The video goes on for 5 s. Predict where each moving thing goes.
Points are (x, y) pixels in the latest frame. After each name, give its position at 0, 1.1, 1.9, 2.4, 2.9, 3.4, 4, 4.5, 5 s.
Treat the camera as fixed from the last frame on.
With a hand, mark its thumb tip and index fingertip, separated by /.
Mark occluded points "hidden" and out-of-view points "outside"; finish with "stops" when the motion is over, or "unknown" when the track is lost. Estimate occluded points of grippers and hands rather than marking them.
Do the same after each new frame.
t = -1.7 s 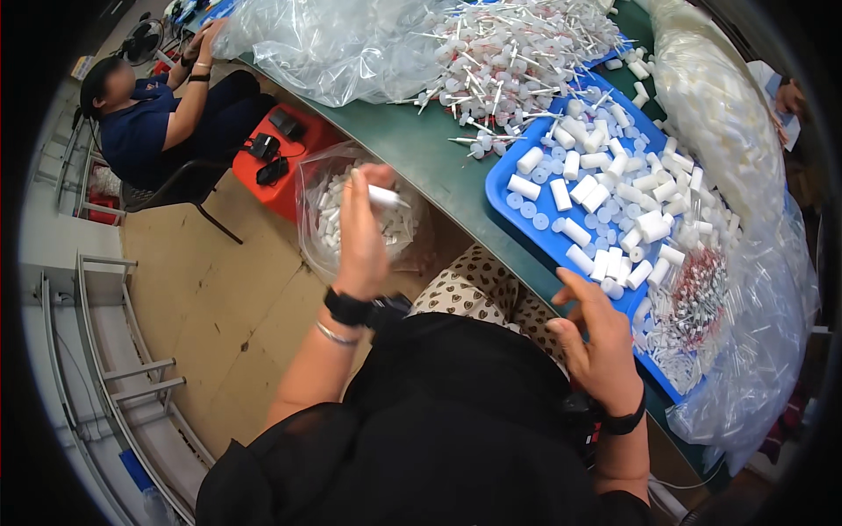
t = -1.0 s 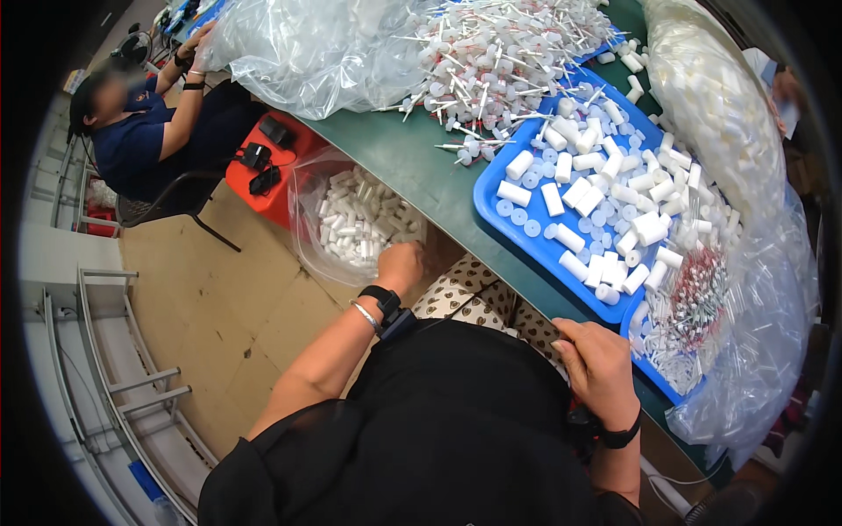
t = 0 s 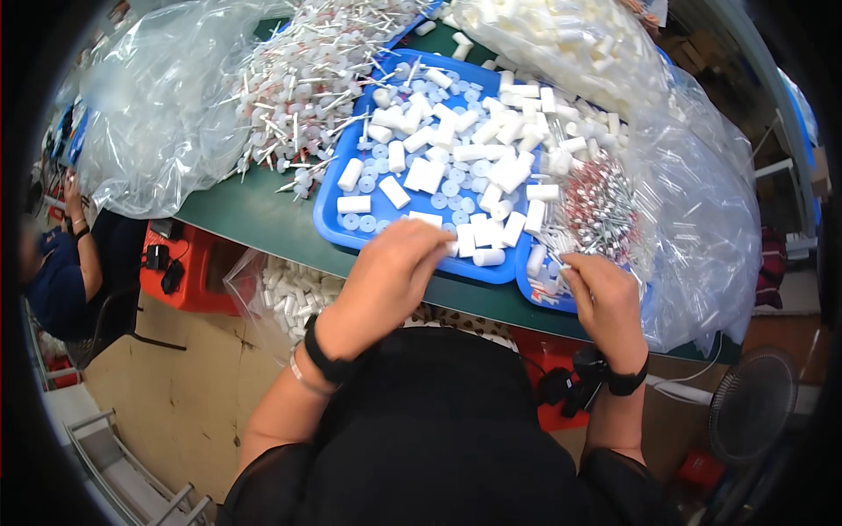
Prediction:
translucent round cap: hidden (506, 262) (529, 268) (535, 271) (535, 267) (527, 267) (522, 262) (497, 244) (525, 265)
thin white-sleeved pin: hidden hidden (583, 261) (570, 278) (547, 271) (535, 271) (532, 271) (516, 262) (538, 290)
left hand: (438, 253)/(453, 241) (498, 259)/(516, 248) (516, 257)/(538, 255) (524, 262)/(540, 256) (523, 262)/(536, 258) (514, 262)/(529, 261) (513, 260)/(524, 255) (484, 236)/(498, 229) (518, 264)/(530, 254)
right hand: (568, 275)/(571, 264) (574, 261)/(580, 254) (577, 266)/(574, 253) (554, 282)/(559, 268) (550, 284)/(553, 275) (538, 283)/(543, 268) (540, 282)/(537, 280) (552, 241)/(543, 218) (548, 279)/(534, 259)

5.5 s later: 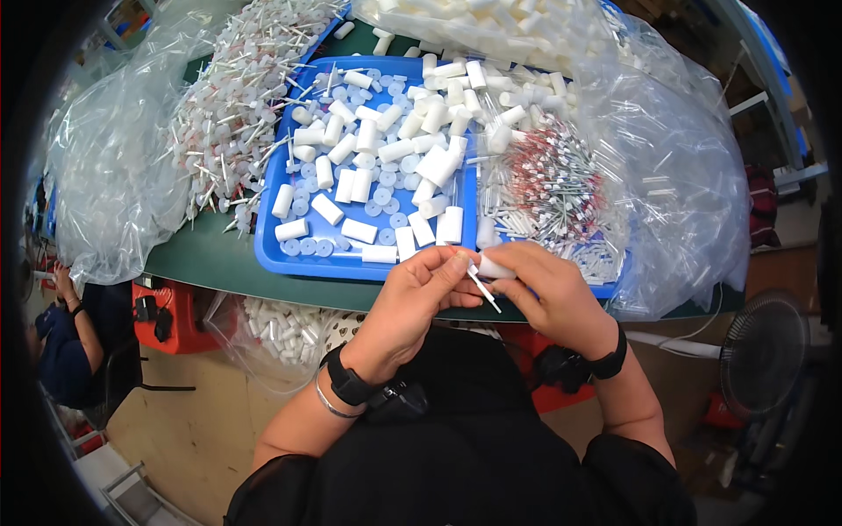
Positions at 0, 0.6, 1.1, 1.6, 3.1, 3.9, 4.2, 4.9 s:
translucent round cap: (470, 268) (486, 272) (461, 279) hidden hidden hidden hidden hidden
thin white-sleeved pin: (485, 292) (494, 299) (501, 305) (461, 263) hidden hidden hidden hidden
white foam cylinder: (495, 267) (498, 292) (483, 294) (439, 260) (471, 272) (459, 279) (461, 277) (389, 310)
left hand: (463, 258)/(479, 259) (481, 282)/(488, 260) (483, 279)/(489, 277) (423, 240)/(442, 247) (444, 248)/(485, 230) (431, 259)/(474, 237) (429, 259)/(471, 238) (360, 289)/(407, 278)
right hand: (501, 280)/(492, 253) (509, 287)/(501, 274) (497, 211)/(507, 191) (504, 249)/(507, 218) (468, 283)/(470, 257) (452, 292)/(459, 263) (455, 289)/(455, 270) (386, 335)/(391, 299)

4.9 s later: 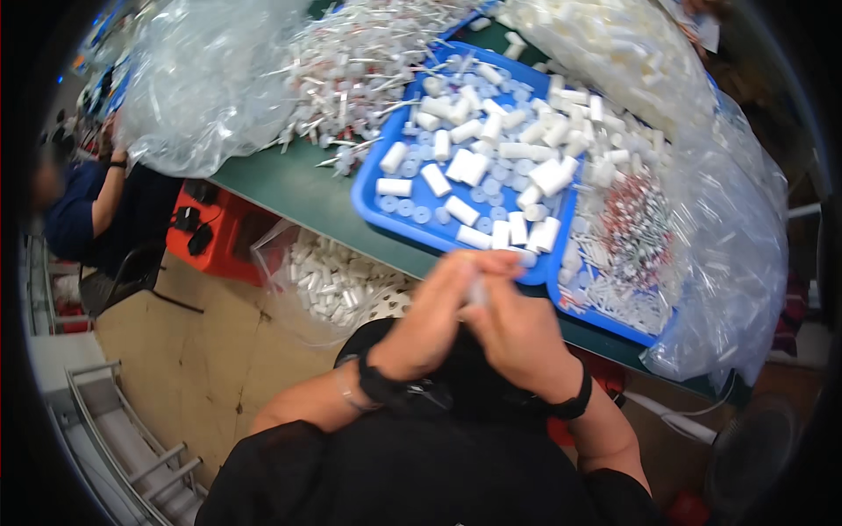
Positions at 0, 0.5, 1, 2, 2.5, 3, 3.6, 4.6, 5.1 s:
translucent round cap: hidden hidden hidden (539, 262) (540, 263) (546, 269) (557, 285) (544, 260) (540, 241)
thin pin with red wire: hidden hidden hidden (571, 293) (570, 291) (577, 292) (564, 290) (566, 280) (566, 257)
left hand: (461, 259)/(502, 265) (407, 250)/(407, 225) (486, 217)/(500, 207) (522, 245)/(550, 259) (524, 246)/(549, 261) (534, 256)/(552, 264) (550, 278)/(563, 284) (534, 252)/(547, 248) (531, 234)/(542, 232)
right hand: (463, 313)/(478, 280) (616, 251)/(618, 242) (636, 278)/(628, 267) (574, 306)/(585, 303) (574, 305)/(585, 301) (583, 303)/(594, 299) (564, 300)/(570, 300) (597, 279)/(600, 282) (591, 276)/(593, 264)

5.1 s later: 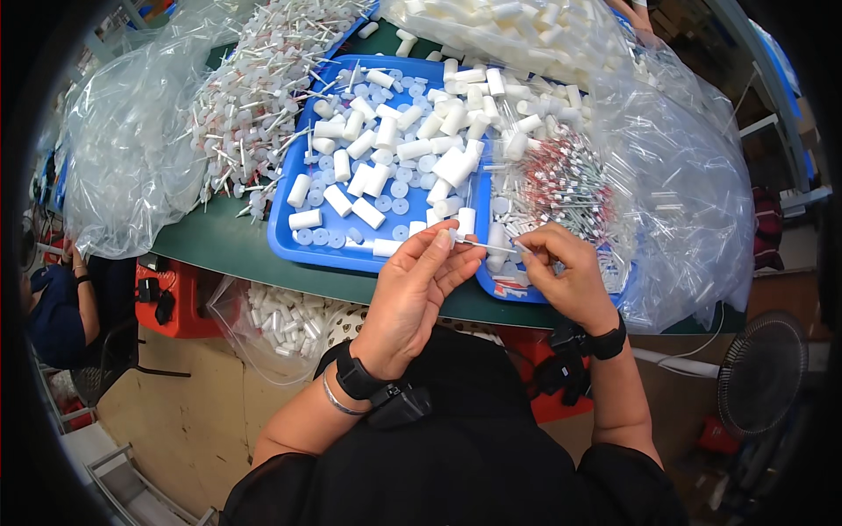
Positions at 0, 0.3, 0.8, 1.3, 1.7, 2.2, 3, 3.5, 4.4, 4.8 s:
translucent round cap: (455, 237) (458, 236) (480, 254) (428, 230) (426, 233) (467, 269) (473, 283) (460, 274) hidden hidden
thin pin with red wire: (487, 246) (490, 246) (496, 259) (457, 238) (454, 244) (485, 296) (507, 312) (503, 303) (471, 262) (487, 261)
white foam cylinder: hidden hidden hidden hidden (456, 175) (490, 285) (487, 300) (481, 286) (443, 260) (457, 261)
left hand: (442, 233)/(457, 226) (445, 233)/(458, 226) (472, 250)/(490, 244) (419, 230)/(439, 222) (404, 227)/(429, 221) (454, 264)/(472, 259) (466, 276)/(482, 273) (468, 280)/(473, 257) (441, 247)/(455, 247) (458, 251)/(467, 246)
right hand: (524, 257)/(523, 244) (522, 262)/(523, 252) (503, 269)/(498, 264) (495, 222)/(486, 205) (480, 184)/(480, 175) (500, 281)/(483, 255) (499, 299)/(497, 292) (509, 245)/(510, 243) (507, 238)/(507, 213) (493, 280)/(493, 248)

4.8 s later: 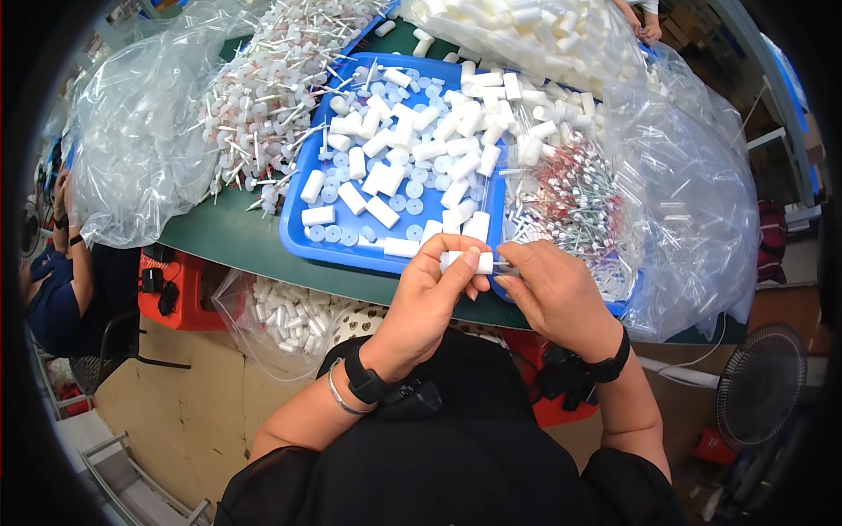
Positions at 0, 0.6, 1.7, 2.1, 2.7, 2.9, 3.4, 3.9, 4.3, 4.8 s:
white foam cylinder: (471, 263) (467, 272) (483, 278) (479, 280) (468, 274) (474, 279) (407, 306) hidden hidden hidden
thin pin with red wire: hidden hidden hidden hidden hidden hidden hidden hidden (564, 247) (524, 241)
left hand: (472, 254)/(481, 248) (480, 274)/(482, 257) (460, 250)/(501, 234) (454, 256)/(497, 240) (446, 250)/(493, 242) (435, 237)/(487, 228) (368, 275)/(410, 280) (297, 271)/(290, 253) (408, 217)/(416, 203) (412, 214)/(423, 196)
right hand: (505, 284)/(506, 252) (499, 291)/(501, 262) (477, 289)/(484, 265) (470, 291)/(478, 266) (478, 272)/(465, 281) (488, 257)/(457, 292) (427, 313)/(428, 291) (583, 265)/(575, 256) (568, 254)/(568, 243) (531, 253)/(538, 246)

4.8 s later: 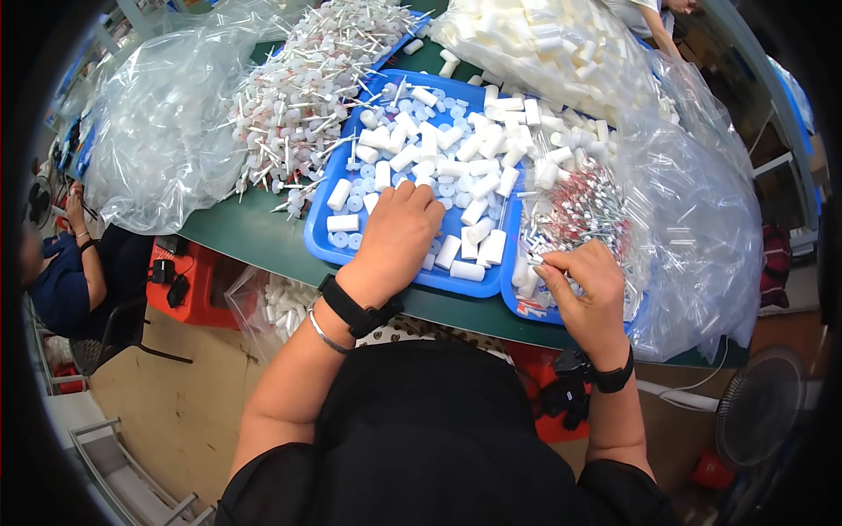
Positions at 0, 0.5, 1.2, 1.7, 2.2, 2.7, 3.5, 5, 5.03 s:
translucent round cap: hidden (468, 268) (497, 286) (481, 265) (471, 250) (475, 252) (471, 251) (457, 248) (455, 248)
thin pin with red wire: (537, 259) (509, 284) (505, 289) (508, 287) (502, 263) (506, 265) (502, 263) (480, 267) (478, 267)
left hand: (432, 228)/(444, 212) (451, 258)/(482, 258) (489, 287)/(506, 283) (466, 260)/(485, 257) (459, 248)/(476, 239) (463, 249)/(475, 239) (460, 249)/(473, 239) (432, 239)/(456, 238) (434, 239)/(458, 239)
right hand: (544, 271)/(550, 264) (518, 294)/(526, 292) (507, 300)/(513, 300) (548, 261)/(542, 252) (545, 275)/(548, 270) (547, 281)/(549, 276) (547, 280)/(547, 271) (512, 249)/(497, 237) (512, 248)/(498, 236)

